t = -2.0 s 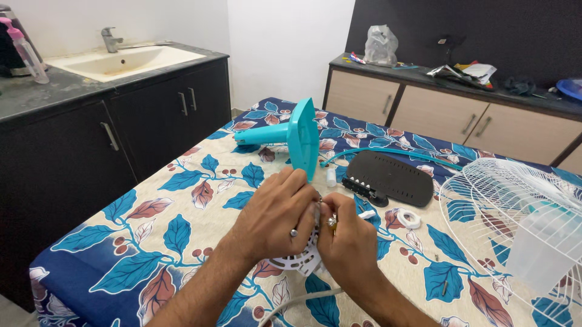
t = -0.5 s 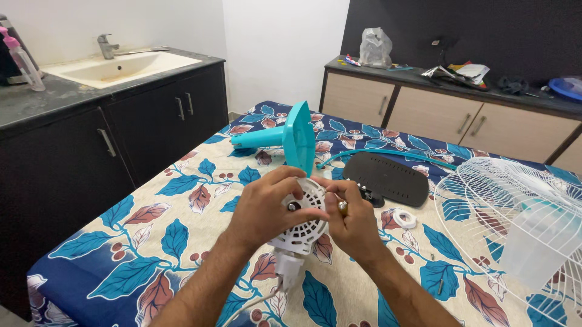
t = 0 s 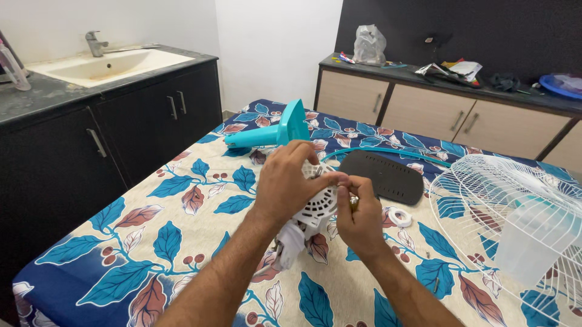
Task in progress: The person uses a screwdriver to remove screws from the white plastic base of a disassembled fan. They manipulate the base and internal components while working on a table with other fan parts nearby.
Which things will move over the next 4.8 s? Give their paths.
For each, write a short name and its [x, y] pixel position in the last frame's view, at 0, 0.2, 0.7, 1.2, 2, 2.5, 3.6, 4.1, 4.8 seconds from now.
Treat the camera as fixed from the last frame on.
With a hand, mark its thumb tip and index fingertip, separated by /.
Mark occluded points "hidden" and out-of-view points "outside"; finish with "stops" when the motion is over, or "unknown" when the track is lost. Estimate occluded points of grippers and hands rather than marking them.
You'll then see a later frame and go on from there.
white fan motor housing: [311, 204] [320, 198] [326, 226] [320, 217] [320, 221] [317, 216] [306, 205] [307, 205] [313, 202]
yellow screwdriver: [353, 203] [361, 192] [363, 190] [353, 201] [351, 201] [343, 187] [326, 168] [331, 171] [341, 168]
left hand: [341, 180]/[312, 165] [327, 177]/[323, 166] [343, 219]/[340, 212] [329, 210]/[325, 205] [328, 215]/[326, 212] [328, 208]/[324, 206] [315, 179]/[302, 187] [314, 188]/[313, 187] [321, 184]/[312, 187]
right hand: [342, 189]/[345, 183] [349, 176]/[350, 174] [349, 180]/[349, 177] [342, 190]/[345, 189] [341, 192]/[347, 190] [332, 179]/[338, 176] [318, 164]/[323, 160] [322, 164]/[328, 163] [330, 160]/[334, 158]

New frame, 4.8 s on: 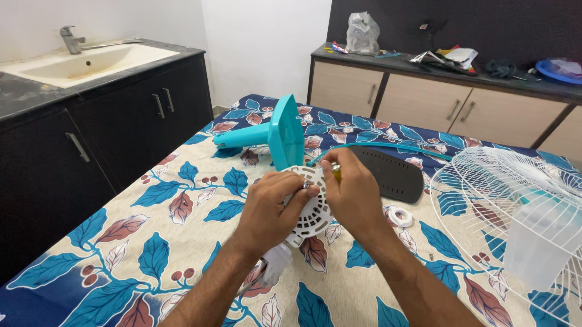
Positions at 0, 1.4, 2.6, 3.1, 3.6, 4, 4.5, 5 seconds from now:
yellow screwdriver: [336, 171] [346, 202] [335, 215] [350, 207] [344, 212] [337, 213] [337, 211] [342, 208]
left hand: [316, 190]/[306, 194] [317, 182]/[305, 192] [320, 185]/[310, 195] [325, 188]/[314, 195] [327, 186]/[317, 195] [327, 185]/[320, 189] stops
right hand: [324, 163]/[328, 160] [324, 206]/[320, 199] [327, 219]/[327, 200] [327, 208]/[325, 198] [328, 211]/[329, 197] [330, 214]/[332, 196] [326, 210]/[331, 196] [322, 210]/[326, 197]

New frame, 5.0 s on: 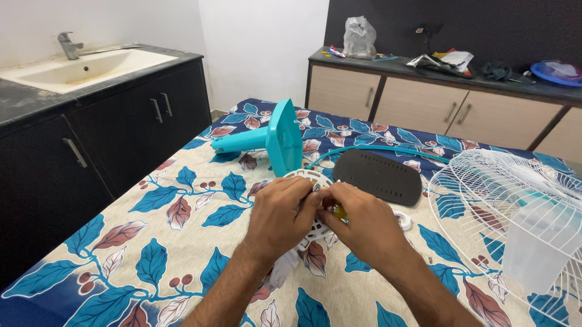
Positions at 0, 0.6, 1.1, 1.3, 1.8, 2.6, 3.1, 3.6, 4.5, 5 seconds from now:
yellow screwdriver: [340, 213] [346, 218] [346, 219] [344, 219] [346, 216] [338, 218] [335, 218] [351, 208] [354, 204] [355, 212]
right hand: [320, 214]/[324, 201] [328, 222]/[327, 209] [332, 221]/[326, 203] [329, 221]/[329, 205] [331, 216]/[330, 204] [326, 217]/[329, 201] [328, 218]/[328, 204] [327, 211]/[328, 206] [328, 205]/[330, 200] [331, 209]/[331, 200]

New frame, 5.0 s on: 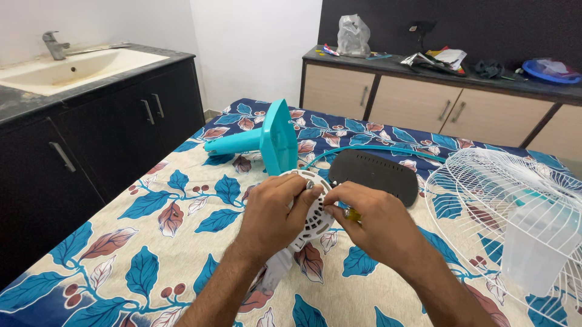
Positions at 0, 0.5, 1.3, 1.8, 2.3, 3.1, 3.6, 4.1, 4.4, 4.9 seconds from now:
white fan motor housing: [309, 213] [313, 215] [315, 223] [317, 224] [315, 224] [320, 220] [320, 221] [324, 222] [325, 221] [330, 224]
yellow screwdriver: [353, 214] [346, 218] [339, 222] [344, 215] [351, 214] [393, 187] [370, 193] [367, 196] [368, 204] [370, 206]
left hand: [317, 188]/[309, 195] [325, 190]/[319, 195] [327, 190]/[319, 200] [327, 186]/[319, 194] [325, 185]/[312, 197] [325, 183]/[314, 195] [329, 188]/[323, 195] [334, 192]/[326, 198] [334, 192]/[324, 202] [344, 202]/[332, 207]
right hand: [328, 212]/[328, 203] [329, 212]/[326, 199] [336, 221]/[330, 201] [326, 216]/[327, 200] [326, 217]/[322, 205] [375, 174]/[361, 179] [369, 187]/[366, 189] [351, 190]/[362, 165] [365, 204]/[368, 181] [369, 216]/[397, 223]

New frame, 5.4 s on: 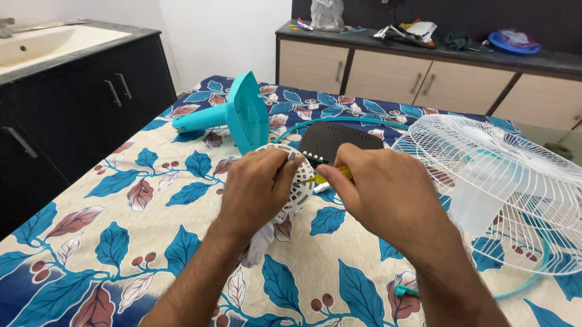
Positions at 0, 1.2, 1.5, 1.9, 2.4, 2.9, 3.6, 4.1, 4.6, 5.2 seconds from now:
yellow screwdriver: [329, 176] [314, 172] [320, 161] [323, 166] [324, 168] [316, 175] [317, 166] [314, 164] [305, 171] [314, 170]
right hand: [330, 172]/[353, 180] [310, 166]/[341, 165] [309, 175]/[331, 163] [315, 181]/[328, 163] [308, 181]/[320, 160] [324, 177]/[359, 180] [311, 178]/[335, 171] [304, 175]/[330, 169] [321, 168]/[307, 157] [316, 180]/[329, 163]

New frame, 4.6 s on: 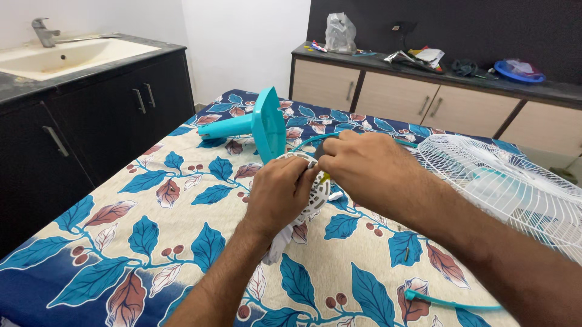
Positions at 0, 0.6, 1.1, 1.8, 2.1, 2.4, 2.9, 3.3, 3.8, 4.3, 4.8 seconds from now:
white fan motor housing: [306, 191] [306, 191] [304, 188] [303, 189] [299, 189] [296, 189] [292, 183] stops
yellow screwdriver: [326, 175] [333, 175] [329, 174] [323, 172] [328, 172] [351, 147] [357, 143] [359, 162] [338, 205] [340, 213] [340, 213]
left hand: [315, 169]/[305, 176] [314, 165]/[306, 173] [312, 164]/[305, 168] [312, 166]/[305, 170] [308, 164]/[299, 168] [301, 161]/[293, 158] [295, 162]/[296, 151] [300, 149]/[291, 151] [292, 149]/[285, 150] stops
right hand: [340, 173]/[327, 163] [334, 184]/[347, 170] [329, 179]/[339, 174] [330, 173]/[331, 172] [318, 164]/[341, 171] [354, 140]/[361, 155] [365, 150]/[355, 152] [347, 168]/[352, 160] [336, 178]/[337, 179] [349, 183]/[335, 177] [351, 181]/[340, 178]

